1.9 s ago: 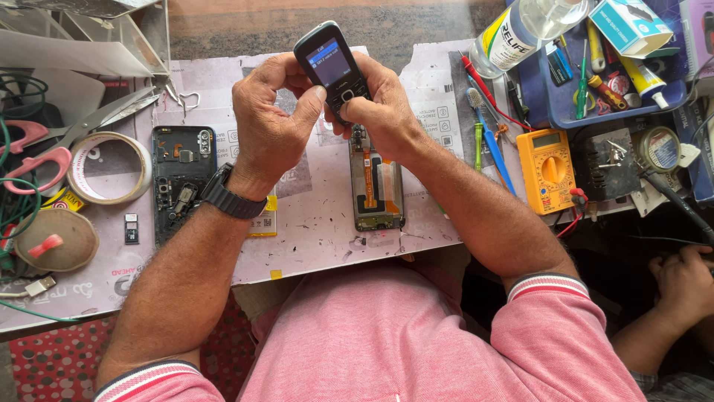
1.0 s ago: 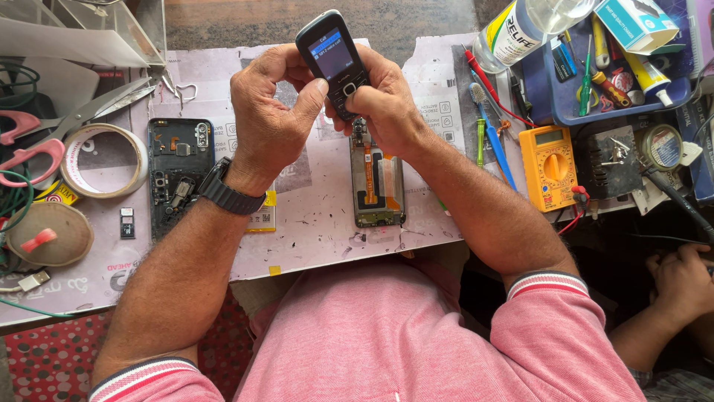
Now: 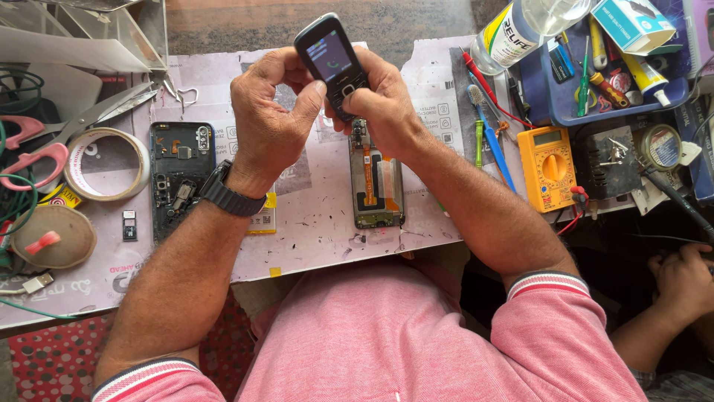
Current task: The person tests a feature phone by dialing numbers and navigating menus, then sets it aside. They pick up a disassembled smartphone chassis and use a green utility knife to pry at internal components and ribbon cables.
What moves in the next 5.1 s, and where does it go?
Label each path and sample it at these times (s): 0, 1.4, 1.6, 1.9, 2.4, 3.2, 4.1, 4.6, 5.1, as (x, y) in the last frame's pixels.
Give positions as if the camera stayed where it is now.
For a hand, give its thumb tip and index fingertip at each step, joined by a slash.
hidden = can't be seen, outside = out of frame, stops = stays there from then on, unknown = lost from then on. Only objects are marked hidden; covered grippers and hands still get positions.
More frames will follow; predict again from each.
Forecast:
black feature phone: (332, 66) hidden (368, 77) (364, 33) (359, 33) (357, 35) hidden hidden hidden
left hand: (316, 81)/(313, 59) (480, 386)/(480, 377) (438, 314)/(434, 312) (436, 296)/(429, 294) (440, 293)/(433, 291) (442, 293)/(438, 292) (444, 292)/(446, 296) stops

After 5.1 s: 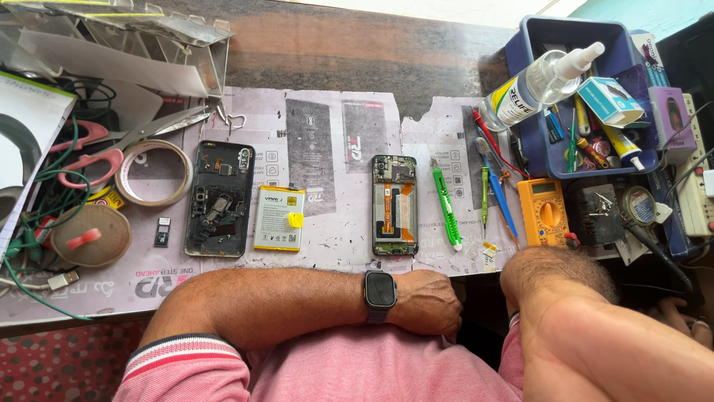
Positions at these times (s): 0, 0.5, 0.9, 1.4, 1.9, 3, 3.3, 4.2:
black feature phone: hidden (346, 52) (273, 34) hidden hidden hidden hidden hidden
left hand: (445, 332)/(443, 335) (446, 327)/(442, 330) (444, 324)/(439, 324) (436, 298)/(431, 300) (450, 330)/(441, 319) (392, 256)/(388, 234) (394, 256)/(391, 226) (386, 221)/(394, 213)
right hand: (648, 367)/(690, 386) (346, 70)/(342, 67) (284, 44)/(287, 47) (339, 155)/(306, 107) (426, 196)/(427, 175) (425, 220)/(428, 220) (429, 220)/(427, 213) (443, 218)/(447, 214)

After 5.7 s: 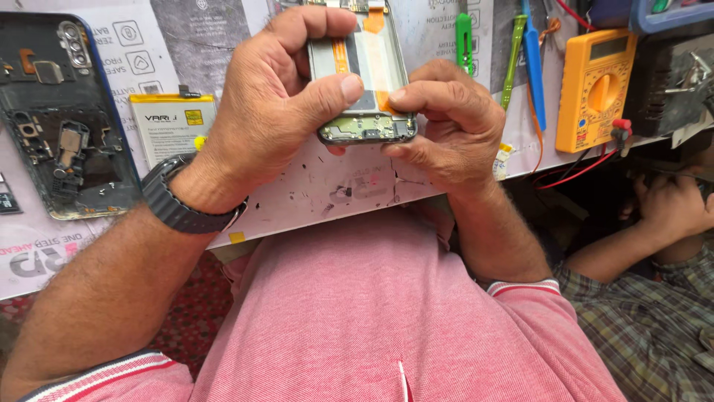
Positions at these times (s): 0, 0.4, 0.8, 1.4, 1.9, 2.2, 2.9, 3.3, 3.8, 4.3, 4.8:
smartphone chassis with orange ribbon cables: (357, 61) (358, 59) (362, 63) (353, 47) (351, 39) (347, 38) (342, 26) (338, 44) (321, 33) (320, 39) (318, 31)
green utility knife: (464, 54) (464, 54) (464, 54) (464, 54) (464, 54) (464, 54) (464, 54) (498, 80) (617, 28) (498, 97) (456, 149)
left hand: (355, 85)/(352, 30) (355, 88)/(354, 30) (361, 87)/(357, 25) (347, 101)/(338, 17) (340, 87)/(336, 16) (340, 86)/(327, 2) (352, 69)/(350, 35) (342, 77)/(351, 42) (312, 65)/(338, 25) (308, 66)/(334, 18) (345, 68)/(334, 14)
right hand: (387, 152)/(400, 96) (389, 154)/(401, 97) (388, 151)/(404, 99) (382, 145)/(393, 98) (376, 138)/(390, 93) (381, 137)/(400, 85) (487, 63)/(524, 21) (482, 83)/(497, 57) (609, 53)/outside (474, 115)/(478, 83) (414, 144)/(422, 134)

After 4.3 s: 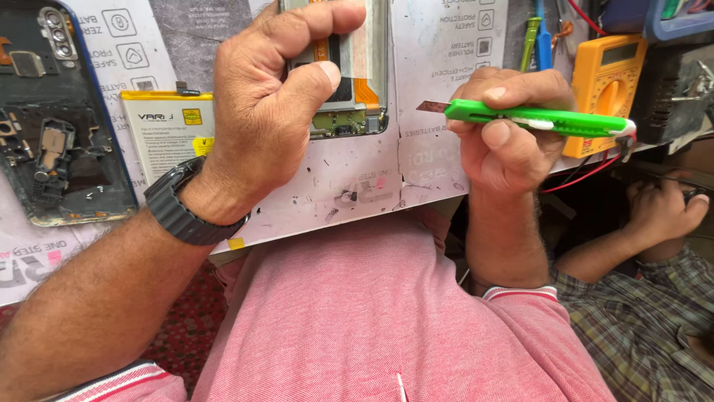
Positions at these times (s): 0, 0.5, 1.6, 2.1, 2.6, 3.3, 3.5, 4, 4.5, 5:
smartphone chassis with orange ribbon cables: (337, 42) (334, 34) (329, 30) (335, 32) (331, 33) (334, 30) (331, 31) (340, 29) (338, 31) (342, 40)
green utility knife: (535, 117) (485, 170) (451, 177) (463, 170) (463, 168) (474, 174) (456, 180) (448, 185) (478, 169) (485, 147)
left hand: (321, 71)/(352, 21) (360, 74)/(352, 16) (356, 71)/(349, 22) (361, 82)/(354, 18) (366, 85)/(352, 13) (318, 59)/(345, 13) (315, 64)/(344, 11) (314, 63)/(349, 11) (315, 69)/(351, 12) (319, 78)/(360, 23)
right hand: (492, 128)/(497, 95) (429, 157)/(439, 147) (397, 162)/(407, 158) (407, 153)/(420, 147) (404, 148)/(419, 143) (411, 160)/(427, 152) (396, 162)/(407, 159) (396, 165)/(401, 163) (419, 148)/(432, 138) (421, 131)/(443, 112)

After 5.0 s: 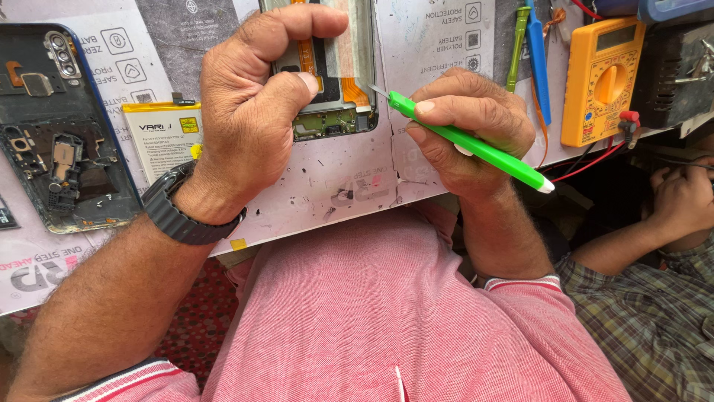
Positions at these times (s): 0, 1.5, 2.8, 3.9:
smartphone chassis with orange ribbon cables: (321, 45) (330, 49) (338, 49) (337, 48)
green utility knife: (469, 141) (435, 183) (456, 95) (419, 187)
left hand: (303, 81)/(337, 27) (302, 77)/(332, 27) (311, 75)/(346, 26) (318, 66)/(344, 25)
right hand: (406, 128)/(424, 108) (380, 166)/(387, 158) (385, 122)/(385, 97) (364, 167)/(361, 161)

